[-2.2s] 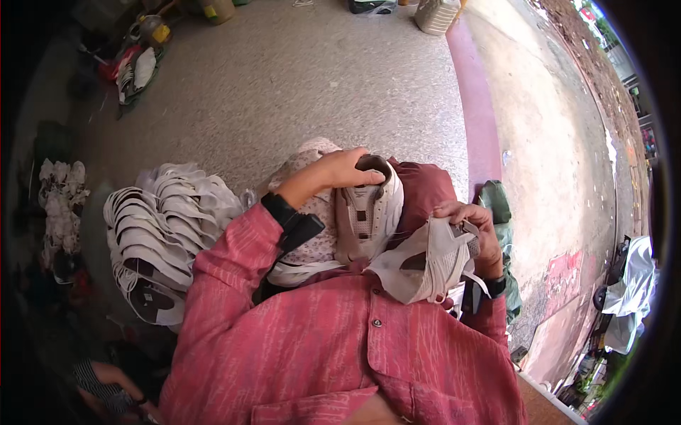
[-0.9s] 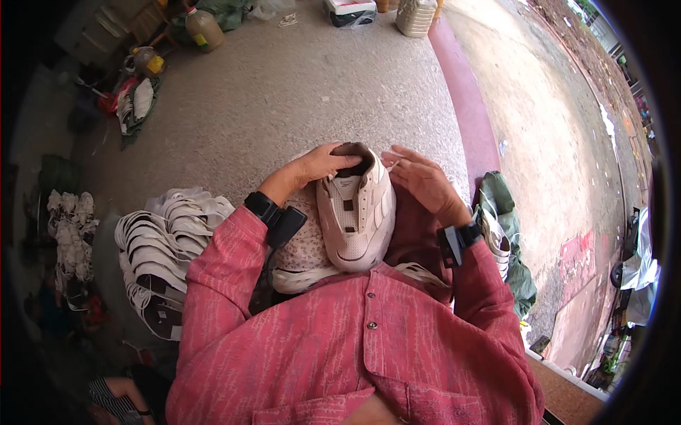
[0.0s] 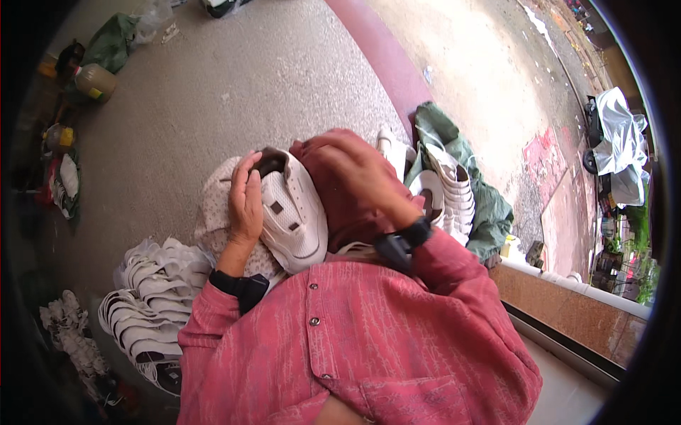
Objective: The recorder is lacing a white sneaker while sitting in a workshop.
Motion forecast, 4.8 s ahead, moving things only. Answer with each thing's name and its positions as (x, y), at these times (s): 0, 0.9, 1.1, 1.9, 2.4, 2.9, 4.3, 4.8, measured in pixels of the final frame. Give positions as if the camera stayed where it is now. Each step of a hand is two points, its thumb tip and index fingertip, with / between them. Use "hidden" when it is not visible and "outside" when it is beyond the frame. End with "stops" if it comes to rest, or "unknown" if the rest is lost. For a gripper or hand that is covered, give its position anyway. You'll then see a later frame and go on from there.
flat white shoelace: hidden (358, 248) (342, 234) (132, 261) (226, 202) (295, 227) (298, 224) (296, 219)
left hand: (253, 174)/(258, 156) (263, 173)/(268, 168) (292, 187)/(285, 163) unknown
right hand: (325, 155)/(320, 145) (353, 236)/(357, 234) (355, 206)/(360, 220) (300, 221)/(320, 238) (468, 102)/(463, 100) (520, 129)/(518, 121) (326, 193)/(318, 184) (314, 219)/(311, 212)

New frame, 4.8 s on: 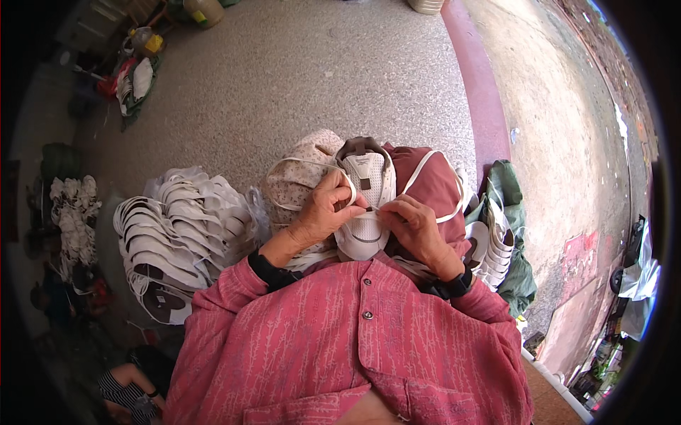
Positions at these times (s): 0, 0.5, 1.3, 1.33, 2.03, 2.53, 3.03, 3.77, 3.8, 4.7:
flat white shoelace: (369, 210) (371, 211) (370, 212) (370, 212) (366, 215) (363, 216) (342, 204) (378, 217) (380, 217) (360, 210)
left hand: (362, 213)/(361, 206) (362, 214)/(360, 205) (362, 213)/(352, 208) (362, 213)/(352, 207) (359, 217)/(357, 204) (356, 218)/(354, 204) (296, 197)/(293, 194) (343, 217)/(335, 214) (346, 219)/(337, 218) (103, 227)/(107, 219)
right hand: (385, 218)/(384, 210) (389, 226)/(384, 216) (385, 220)/(383, 213) (385, 220)/(383, 212) (379, 217)/(377, 211) (383, 216)/(381, 208) (382, 217)/(379, 202) (435, 230)/(436, 233) (439, 236)/(439, 240) (551, 215)/(547, 205)

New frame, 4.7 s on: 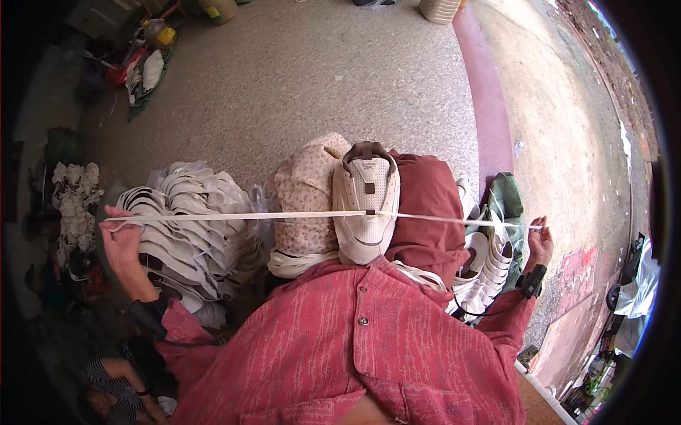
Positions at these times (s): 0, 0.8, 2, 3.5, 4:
flat white shoelace: (362, 214) (365, 213) (380, 216) (354, 211) (354, 217)
left hand: (103, 218)/(106, 210) (112, 234)/(111, 221) (378, 207)/(378, 205) (326, 176)/(332, 175) (325, 208)/(331, 191)
right hand: (548, 226)/(544, 216) (552, 243)/(551, 235) (388, 221)/(392, 215) (388, 218)/(387, 204) (376, 208)/(379, 202)

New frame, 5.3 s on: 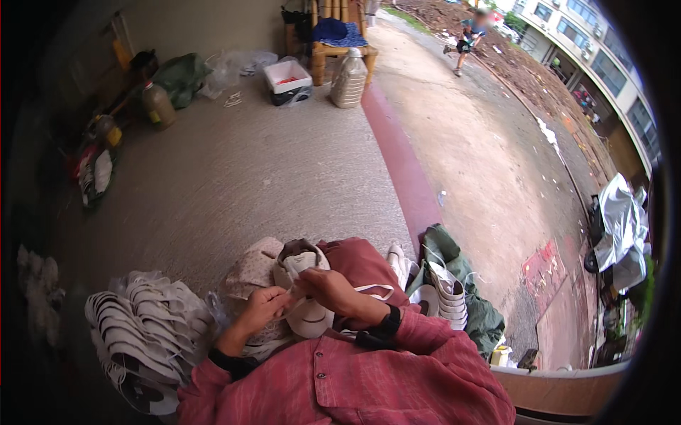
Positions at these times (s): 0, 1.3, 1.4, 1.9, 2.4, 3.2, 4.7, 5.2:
flat white shoelace: (298, 297) (313, 299) (305, 305) (291, 303) (294, 307) (299, 306) (302, 299) (304, 300)
left hand: (288, 294)/(291, 302) (304, 306)/(299, 304) (275, 280)/(266, 265) (93, 297)/(72, 279) (277, 301)/(274, 292) (281, 310)/(269, 306) (292, 300)/(288, 304) (294, 304)/(290, 307)
right hand: (301, 285)/(302, 282) (315, 282)/(320, 284) (322, 279)/(323, 281) (317, 276)/(317, 277) (309, 278)/(309, 280) stops

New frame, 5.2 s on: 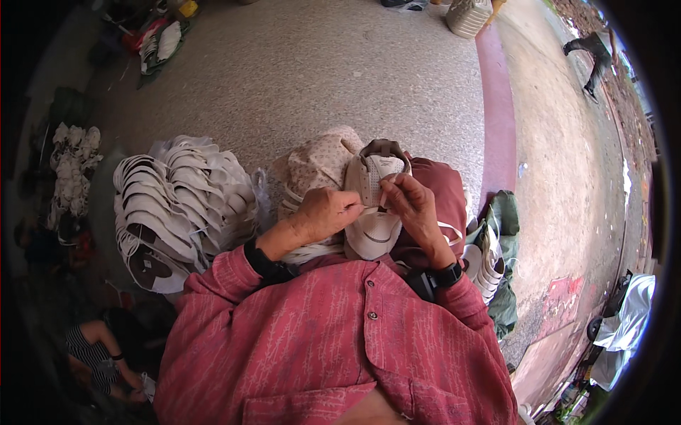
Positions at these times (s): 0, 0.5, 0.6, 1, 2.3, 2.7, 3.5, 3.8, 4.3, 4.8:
flat white shoelace: (372, 209) (370, 206) (374, 205) (368, 202) (385, 204) (384, 199) (380, 204) (386, 204) (382, 204) (377, 200)
left hand: (360, 209)/(352, 211) (361, 206)/(353, 203) (362, 208)/(360, 197) (358, 212)/(363, 195) (369, 201)/(365, 191) (375, 202)/(366, 192) (371, 174)/(372, 183) (380, 172)/(384, 176) (376, 171)/(381, 174) (378, 186)/(379, 187)
right hand: (386, 186)/(385, 191) (379, 185)/(378, 185) (383, 181)/(382, 185) (372, 189)/(369, 183) (391, 167)/(383, 173) (392, 172)/(383, 177) (392, 171)/(384, 175) (392, 168)/(386, 167) (386, 174)/(382, 165) (385, 179)/(381, 177)

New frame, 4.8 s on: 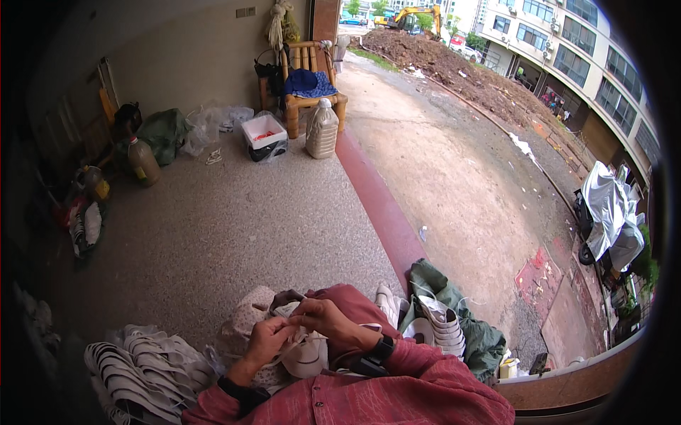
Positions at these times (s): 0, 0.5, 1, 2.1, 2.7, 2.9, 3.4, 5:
flat white shoelace: (298, 337) (295, 333) (367, 327) (286, 352) (284, 351) (286, 352) (288, 349) (337, 248)
left hand: (293, 327)/(296, 327) (286, 317)/(285, 316) outside outside/(386, 423) (366, 419)/(380, 399) (355, 415)/(373, 397) (328, 381)/(334, 374) (295, 344)/(292, 340)
right hand: (294, 321)/(292, 320) (296, 315)/(295, 316) (296, 320)/(296, 324) (295, 323)/(295, 326) (294, 322)/(296, 325) (295, 322)/(297, 325) (293, 305)/(293, 316) (382, 70)/(379, 78)

